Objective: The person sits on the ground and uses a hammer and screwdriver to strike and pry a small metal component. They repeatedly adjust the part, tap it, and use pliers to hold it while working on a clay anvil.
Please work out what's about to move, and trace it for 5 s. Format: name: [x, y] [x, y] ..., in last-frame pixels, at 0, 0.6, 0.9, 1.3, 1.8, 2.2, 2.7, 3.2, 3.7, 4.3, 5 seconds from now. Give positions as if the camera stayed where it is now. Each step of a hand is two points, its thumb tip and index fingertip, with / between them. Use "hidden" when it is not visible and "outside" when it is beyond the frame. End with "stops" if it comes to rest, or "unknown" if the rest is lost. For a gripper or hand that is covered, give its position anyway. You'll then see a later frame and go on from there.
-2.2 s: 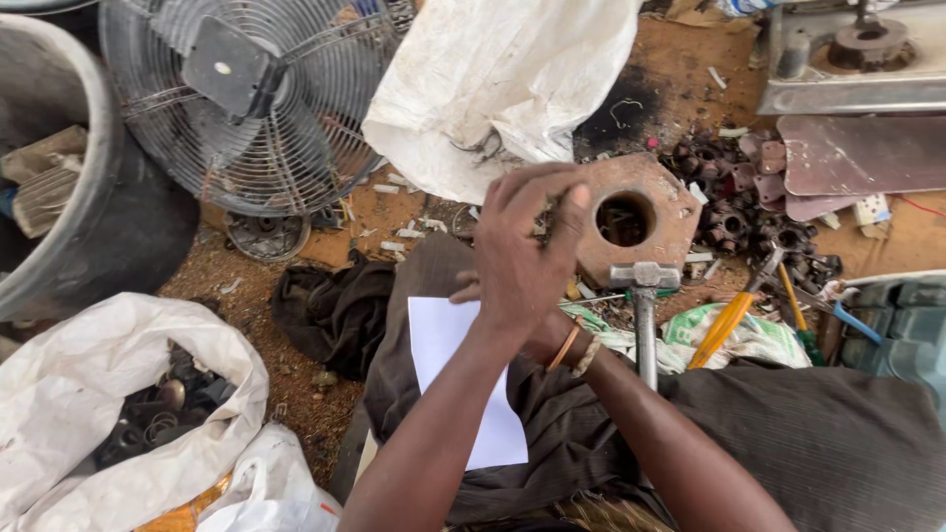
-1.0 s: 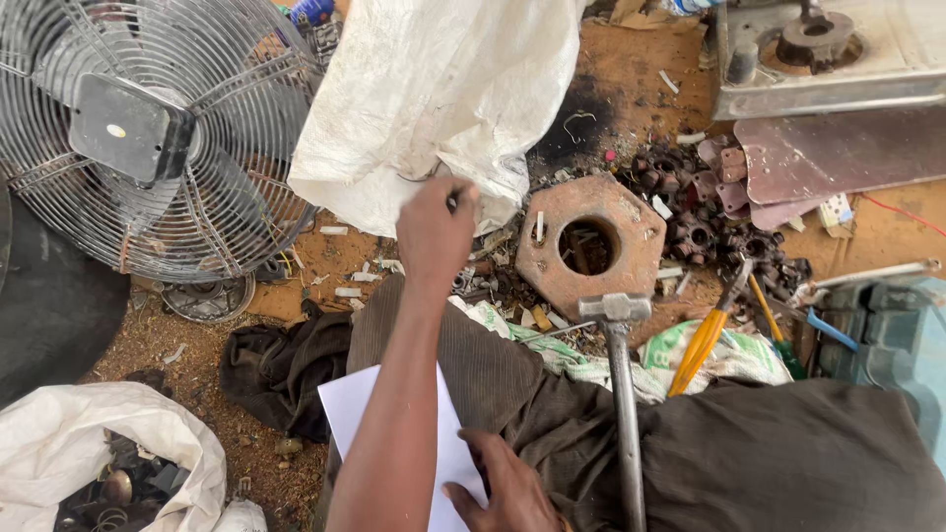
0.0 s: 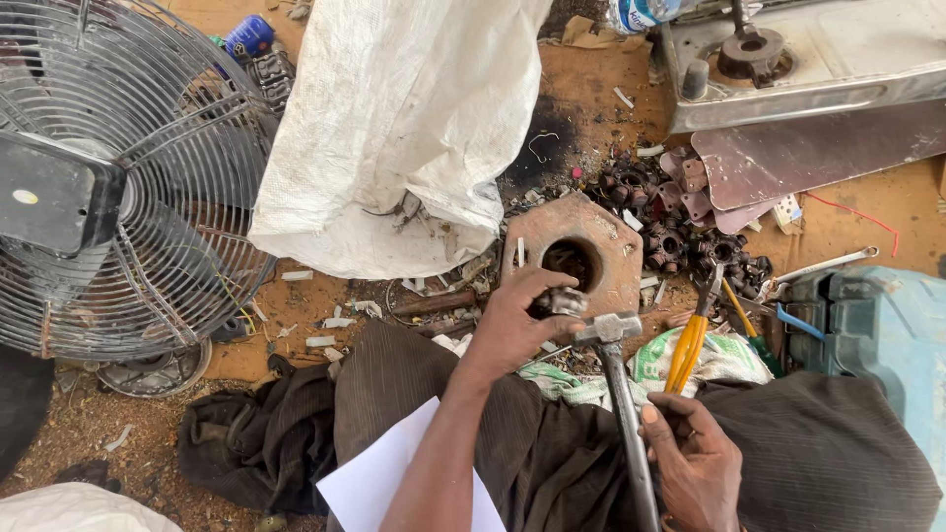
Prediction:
steel hammer: [624, 402] [617, 388] [621, 410] [606, 430] [593, 431] stops
green-handled screwdriver: [544, 358] [544, 358] [544, 358] [544, 358] [624, 357] [708, 357] [624, 304] [602, 291] [615, 293] [611, 294] [585, 287]
left hand: [576, 323]/[565, 282] [551, 322]/[556, 287] [555, 322]/[558, 289] [563, 323]/[565, 289] [567, 325]/[571, 289] [572, 332]/[581, 292] [569, 330]/[591, 303] [556, 323]/[581, 295] [553, 311]/[563, 297] [552, 317]/[560, 295] [554, 321]/[562, 297]
right hand: [647, 409]/[652, 397] [592, 400]/[599, 400] [610, 419]/[608, 428] [603, 435]/[612, 431] [627, 328]/[614, 303] [732, 383]/[749, 365] [677, 338]/[684, 306] [667, 333]/[654, 289] [658, 308]/[668, 300] [650, 317]/[650, 290] [656, 320]/[640, 301]

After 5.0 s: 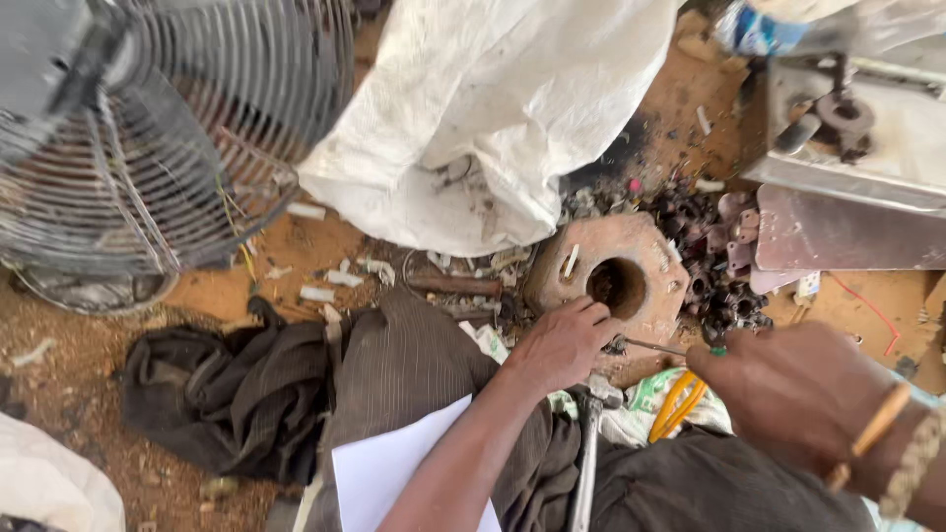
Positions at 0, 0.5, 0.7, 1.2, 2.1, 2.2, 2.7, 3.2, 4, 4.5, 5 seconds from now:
green-handled screwdriver: [695, 353] [723, 401] [717, 396] [717, 391] [708, 385] [706, 382] [712, 384] [704, 374] [710, 370] [709, 375] [772, 418]
left hand: [599, 350]/[613, 327] [599, 356]/[635, 354] [592, 353]/[631, 354] [596, 350]/[629, 353] [602, 354]/[629, 349] [600, 353]/[628, 350] [601, 354]/[634, 346] [591, 342]/[615, 319] [596, 354]/[613, 322] [603, 355]/[621, 323] [596, 350]/[627, 327]
right hand: [741, 399]/[720, 370] [736, 427]/[736, 401] [733, 421]/[735, 396] [729, 409]/[737, 392] [739, 430]/[705, 380] [742, 425]/[719, 386] [734, 395]/[731, 380] [726, 384]/[731, 382] [758, 415]/[719, 359] [725, 411]/[716, 372] [782, 425]/[784, 414]

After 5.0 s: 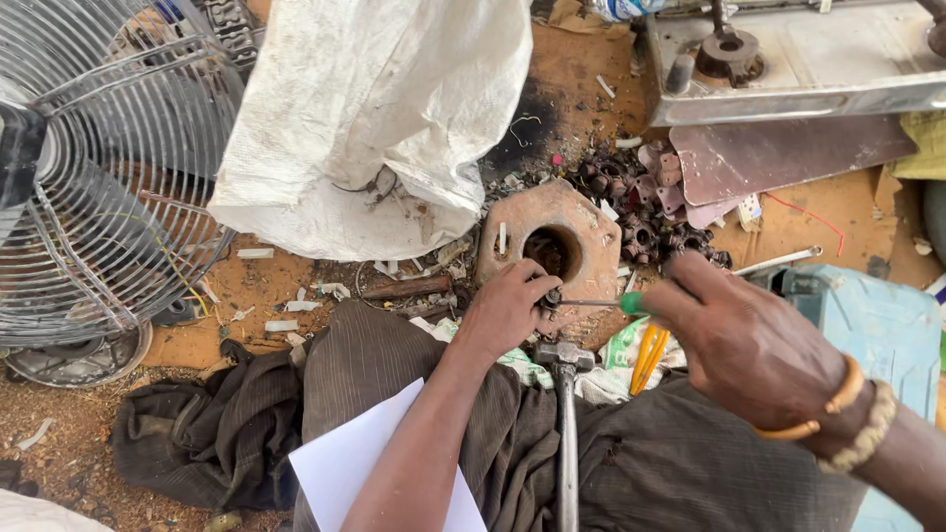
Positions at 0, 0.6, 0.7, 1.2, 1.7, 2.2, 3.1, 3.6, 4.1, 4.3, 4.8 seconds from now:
green-handled screwdriver: [624, 303] [618, 305] [621, 300] [620, 288] [630, 285] [614, 277] [622, 272] [593, 262] [557, 281] [616, 248] [486, 354]
left hand: [533, 310]/[556, 281] [541, 309]/[559, 281] [540, 307]/[561, 279] [538, 311]/[560, 282] [539, 310]/[560, 280] [537, 308]/[560, 282] [532, 305]/[559, 280] [531, 303]/[557, 279] [532, 302]/[554, 281] [552, 322]/[556, 282] [554, 328]/[546, 266]
right hand: [648, 312]/[652, 303] [639, 321]/[644, 297] [615, 318]/[624, 281] [592, 300]/[593, 280] [582, 300]/[589, 277] [579, 303]/[576, 281] [580, 300]/[578, 279] [587, 297]/[591, 296] [566, 302]/[568, 295] [590, 279]/[594, 276] [478, 421]/[475, 378]

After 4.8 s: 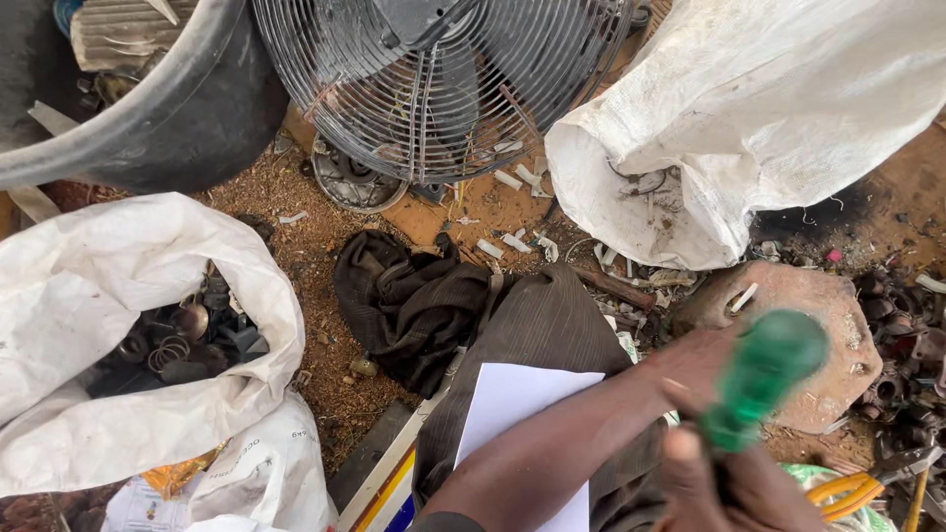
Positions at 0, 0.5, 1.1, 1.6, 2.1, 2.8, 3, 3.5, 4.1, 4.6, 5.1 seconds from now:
steel hammer: [739, 489] [739, 489] [739, 489] [739, 489] [739, 489] [739, 489] [739, 489] [739, 489] [740, 481] [746, 491] outside
green-handled screwdriver: [746, 399] outside [779, 465] [826, 439] stops
dark steel chisel: [610, 312] [610, 312] hidden hidden hidden hidden hidden [839, 409] [799, 417] [793, 418] [802, 420]
left hand: [762, 416]/[793, 353] [770, 414]/[814, 358] [786, 331]/[784, 299] [770, 235]/[762, 225] [769, 235]/[761, 224] [832, 265]/[820, 250] [871, 324]/[853, 302] [853, 378]/[870, 371] [812, 377]/[839, 377] [782, 360]/[823, 379] [788, 364]/[817, 379]
right hand: [694, 451]/[701, 410] outside [794, 472]/[780, 444] [668, 367]/[653, 333] [651, 312]/[652, 305] [709, 342]/[727, 320] [798, 395]/[812, 385] [856, 514]/[872, 507] [695, 483]/[743, 475] [724, 482]/[710, 473] outside

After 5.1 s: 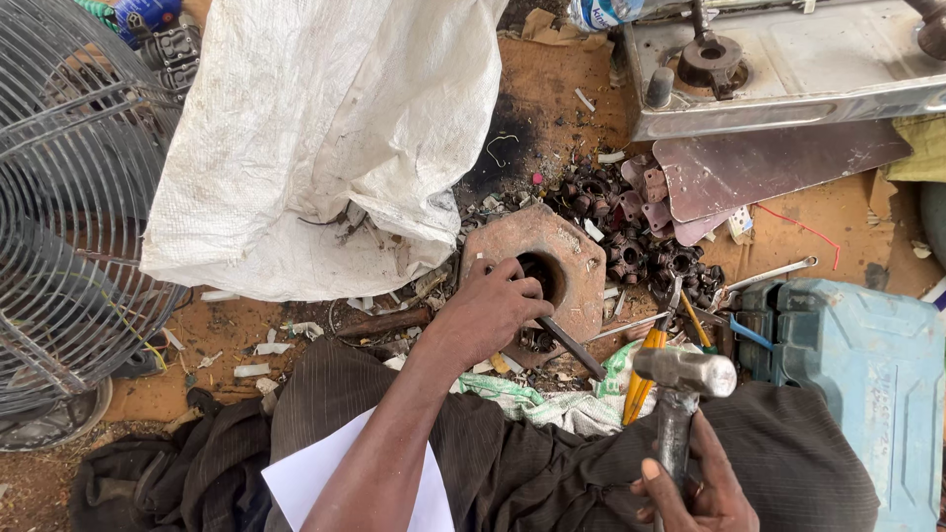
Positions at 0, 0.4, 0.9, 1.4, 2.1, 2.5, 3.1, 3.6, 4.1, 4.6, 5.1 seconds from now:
steel hammer: [676, 421] [612, 391] [632, 397] [575, 444] [565, 446] stops
green-handled screwdriver: [609, 332] [609, 332] [609, 332] [609, 332] [632, 324] [607, 371] [694, 330] [672, 339] [665, 357] [659, 360] [634, 345]
small metal component: [538, 340] [538, 340] [538, 340] [538, 340] [545, 344] [549, 345] [561, 345] stops
dark steel chisel: [569, 344] [566, 343] [564, 342] [462, 300] [401, 278] stops
left hand: [520, 319]/[547, 316] [521, 337]/[545, 318] [523, 326]/[541, 314] [421, 296]/[433, 285] [548, 356]/[514, 306] [559, 380]/[534, 299] [558, 365]/[582, 322] [553, 360]/[580, 331] [552, 360]/[579, 333] [542, 349]/[543, 328] [528, 341]/[540, 330]
right hand: [651, 462]/[695, 411] [597, 438]/[638, 388] [610, 431]/[649, 393] [573, 448]/[577, 430] [590, 353]/[604, 323] [622, 371]/[612, 359] [647, 333]/[686, 311] [624, 339]/[659, 319] [656, 355]/[706, 309] [675, 370]/[707, 370] [635, 357]/[652, 341]

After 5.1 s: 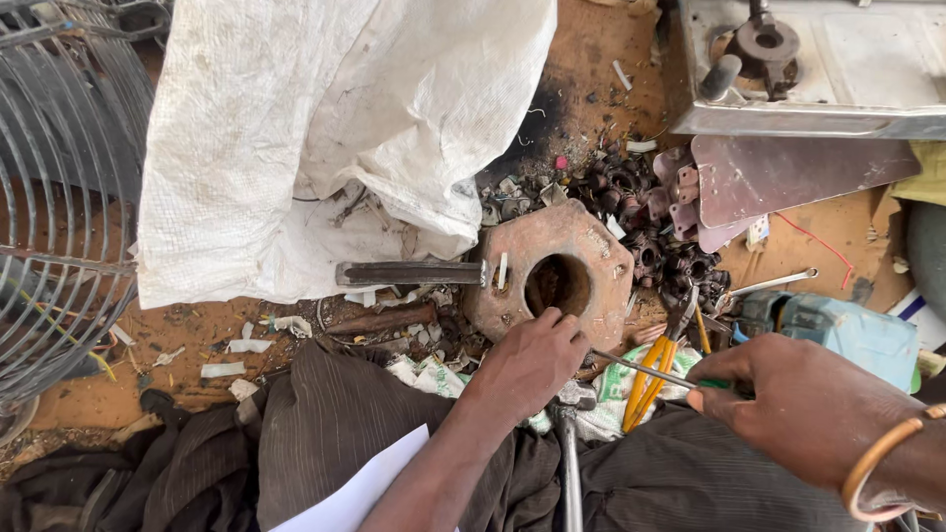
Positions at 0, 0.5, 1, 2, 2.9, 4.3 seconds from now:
green-handled screwdriver: [687, 384] [695, 384] [711, 380] [714, 394] [714, 375] [616, 329]
right hand: [703, 410]/[711, 384] [710, 413]/[730, 377] [730, 413]/[750, 380] [663, 402]/[704, 363] [647, 390]/[660, 360] [614, 366]/[616, 365]

